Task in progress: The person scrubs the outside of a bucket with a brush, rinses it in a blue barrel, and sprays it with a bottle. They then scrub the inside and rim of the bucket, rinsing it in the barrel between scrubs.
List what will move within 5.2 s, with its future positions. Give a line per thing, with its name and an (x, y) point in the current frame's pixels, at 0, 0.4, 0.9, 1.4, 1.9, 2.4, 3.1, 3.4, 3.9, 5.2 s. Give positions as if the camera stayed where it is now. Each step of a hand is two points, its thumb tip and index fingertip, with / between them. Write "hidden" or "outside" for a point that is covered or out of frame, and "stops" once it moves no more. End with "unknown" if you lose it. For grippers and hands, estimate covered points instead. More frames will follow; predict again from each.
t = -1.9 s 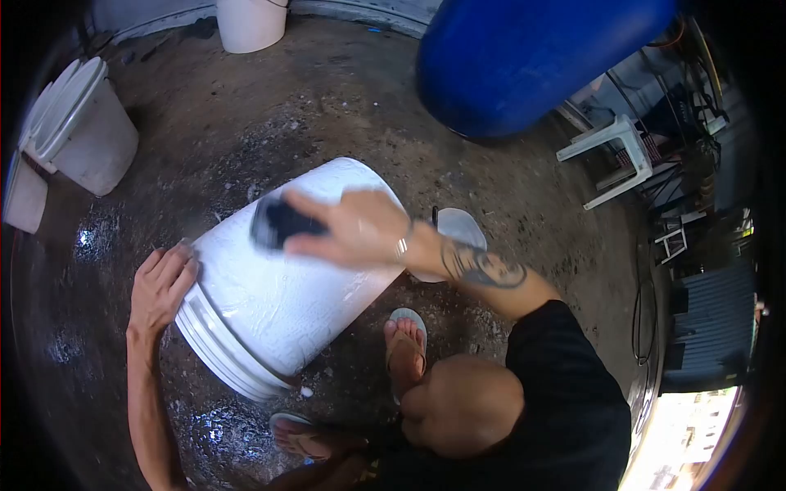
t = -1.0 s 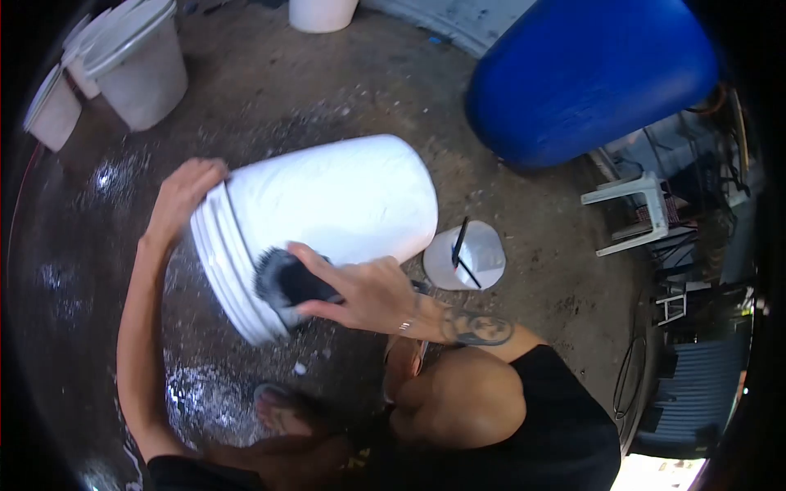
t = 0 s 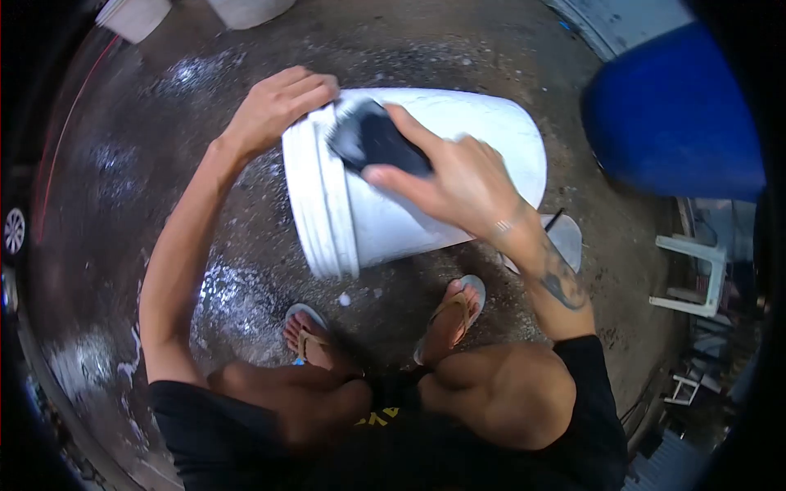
large white plastic bucket: (405, 184) (405, 151) (409, 143) (413, 160) (415, 109) (418, 121) (437, 141) (441, 133) (442, 147) (362, 136)
black scrub brush: (375, 140) (419, 132) (498, 217) (538, 95) (515, 90) (490, 35) (486, 41) (537, 92) (503, 53) (496, 150)
left hand: (319, 108)/(328, 95) (324, 80)/(330, 50) (328, 64)/(332, 47) (300, 123)/(311, 108) (349, 146)/(369, 146) (376, 201)/(405, 196) (407, 258)/(441, 236) (337, 218)/(378, 151) (375, 270)/(414, 231) (293, 51)/(256, 40)
right hand: (380, 178)/(401, 115) (416, 160)/(437, 100) (488, 242)/(517, 191) (536, 103)/(556, 89) (518, 102)/(537, 90) (486, 39)/(507, 34) (479, 48)/(494, 39) (538, 98)/(551, 88) (500, 56)/(516, 53) (507, 174)/(507, 134)

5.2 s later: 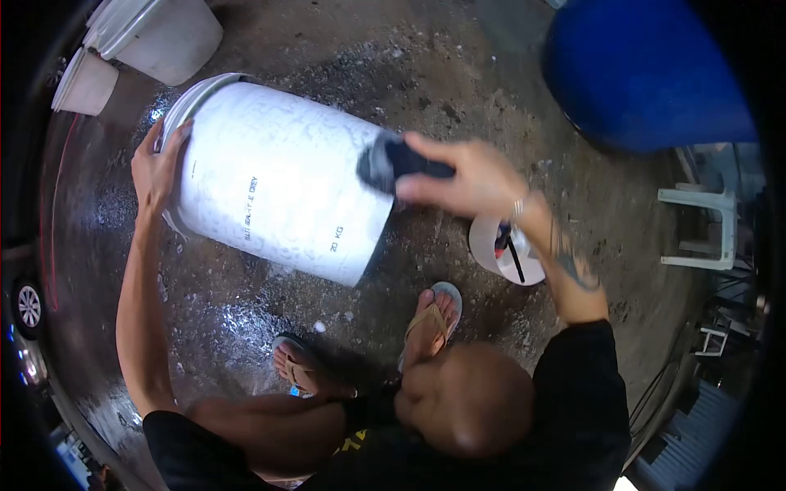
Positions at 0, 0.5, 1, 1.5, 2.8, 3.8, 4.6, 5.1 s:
large white plastic bucket: (280, 178) (265, 202) (268, 207) (253, 188) (177, 130) (207, 156) (196, 194) (206, 180)
black scrub brush: (395, 164) (371, 146) (402, 206) (399, 211) (393, 189) (302, 218) (463, 149) (279, 280)
left hand: (185, 127)/(161, 122) (171, 154)/(154, 142) (172, 144)/(159, 135) (157, 140)/(131, 141) (70, 182)/(54, 191) (221, 268)/(184, 250) (91, 231)/(93, 199) (115, 176)/(140, 173)
right hand: (407, 193)/(414, 137) (383, 160)/(384, 137) (402, 201)/(405, 222) (406, 218)/(408, 188) (396, 181)/(395, 206) (344, 227)/(302, 175) (460, 171)/(473, 116) (315, 271)/(267, 270)

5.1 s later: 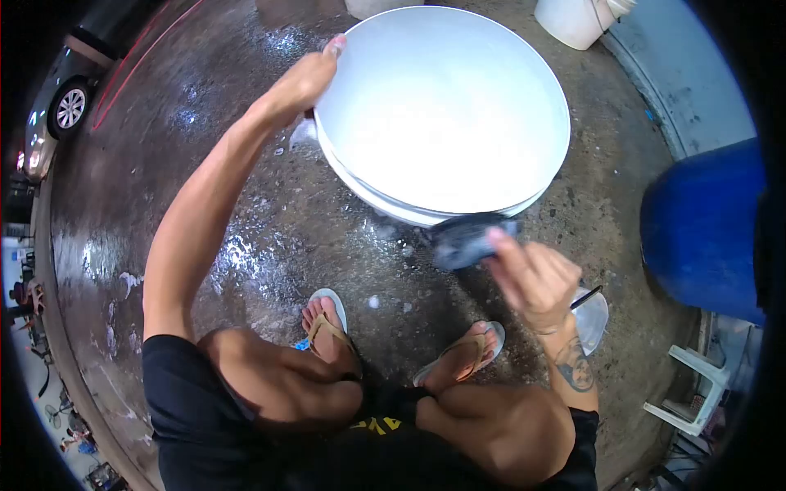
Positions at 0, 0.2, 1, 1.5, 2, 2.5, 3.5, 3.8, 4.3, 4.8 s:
large white plastic bucket: (442, 118) (499, 129) (538, 118) (468, 122) (432, 148) (443, 157) (460, 152) (465, 151) (493, 129) (544, 150)
black scrub brush: (473, 239) (430, 223) (605, 252) (595, 336) (581, 324) (615, 303) (397, 214) (516, 178) (504, 159) (531, 192)
left hand: (342, 37)/(342, 58) (406, 114)/(393, 152) (445, 15)/(432, 36) (381, 43)/(373, 24) (437, 146)/(447, 101) (495, 154)/(495, 116) (496, 155)/(496, 114) (542, 156)/(537, 117) (431, 156)/(414, 140) (585, 167)/(589, 139)
right hand: (496, 251)/(490, 225) (458, 248)/(452, 215) (588, 272)/(635, 236) (582, 309)/(584, 307) (578, 326)/(585, 316) (607, 317)/(630, 289) (406, 217)/(395, 207) (504, 191)/(519, 161) (501, 173)/(514, 149) (530, 202)/(538, 192)

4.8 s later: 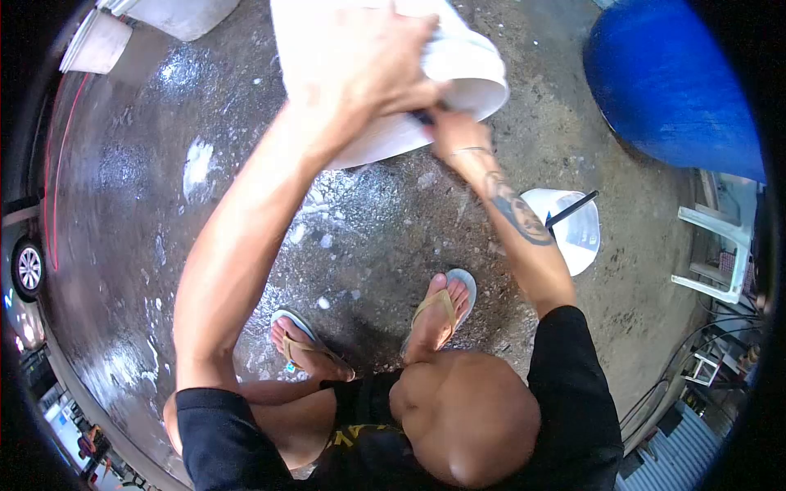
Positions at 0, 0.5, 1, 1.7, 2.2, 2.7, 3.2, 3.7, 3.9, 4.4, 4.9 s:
large white plastic bucket: (383, 68) (400, 64) (400, 71) (426, 67) (457, 78) (449, 70) (444, 59) (443, 55) (445, 48) (371, 25) (125, 217)
black scrub brush: (425, 114) (443, 102) (445, 118) (423, 132) (444, 122) (514, 102) (521, 107) (529, 112) (418, 165) (593, 248) (582, 227)
left hand: (440, 59)/(431, 20) (329, 100)/(290, 78) (475, 80)/(477, 52) (401, 109)/(366, 73) (478, 66)/(500, 45) (513, 77)/(505, 38) (521, 79)/(511, 40) (520, 83)/(509, 39) (515, 81)/(505, 31) (337, 88)/(323, 38) (63, 204)/(59, 186)
right hand: (427, 127)/(434, 109) (443, 123)/(451, 87) (435, 125)/(447, 88) (428, 154)/(436, 132) (446, 138)/(458, 110) (503, 111)/(515, 96) (478, 97)/(483, 96) (510, 136)/(536, 103) (412, 174)/(434, 133) (591, 276)/(612, 233) (629, 386)/(638, 349)

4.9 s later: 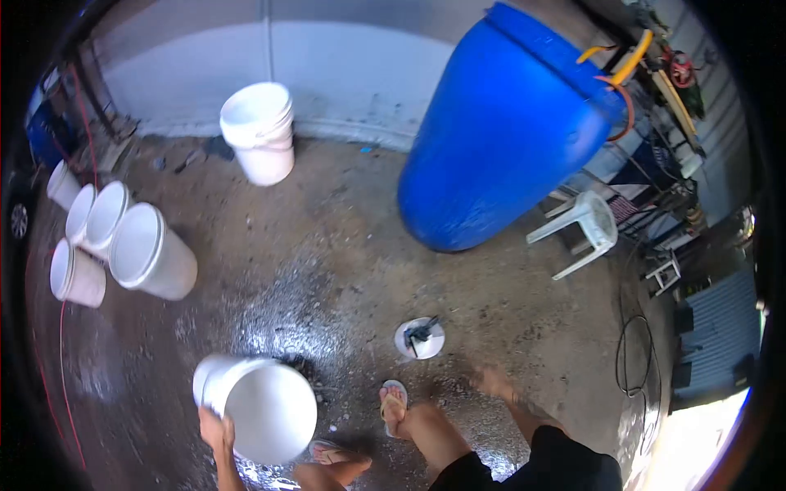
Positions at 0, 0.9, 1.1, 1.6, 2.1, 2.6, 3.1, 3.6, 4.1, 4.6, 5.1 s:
large white plastic bucket: (258, 408) (259, 485) (239, 396) (291, 89) outside (378, 1) (394, 11) (406, 5) (404, 7) (394, 5) outside
left hand: (222, 411)/(207, 405) outside (196, 429)/(214, 417) (301, 61)/(272, 98) outside (431, 19)/(404, 1) (436, 31)/(409, 11) (431, 17)/(409, 6) (444, 20)/(422, 11) outside outside
right hand: (468, 382)/(469, 366) (637, 188)/(625, 178) (629, 76)/(614, 68) (536, 87)/(531, 98) (519, 41)/(509, 44) (526, 74)/(519, 82) outside (539, 116)/(531, 118) outside (536, 122)/(535, 129) outside

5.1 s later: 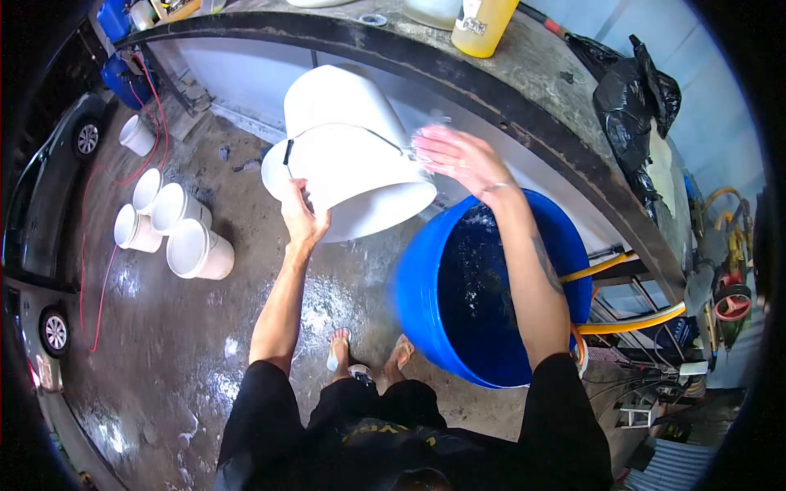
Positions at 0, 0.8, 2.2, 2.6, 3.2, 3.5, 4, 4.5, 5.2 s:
large white plastic bucket: (356, 153) (328, 175) (346, 152) (329, 155) (351, 148) (370, 149) (365, 158) (352, 144) (341, 177)
left hand: (321, 189)/(304, 180) (324, 206)/(321, 183) (286, 196)/(271, 189) (292, 206)/(279, 187) (323, 197)/(315, 176) (339, 180)/(340, 156) (324, 169)/(323, 147) (302, 162)/(294, 146) (313, 146)/(289, 144)
right hand: (447, 143)/(428, 136) (336, 193)/(337, 178) (410, 184)/(433, 145) (395, 177)/(391, 153) (505, 287)/(493, 292) (504, 234)/(487, 233) (505, 227)/(493, 224) (496, 234)/(481, 230) (502, 269)/(494, 271)

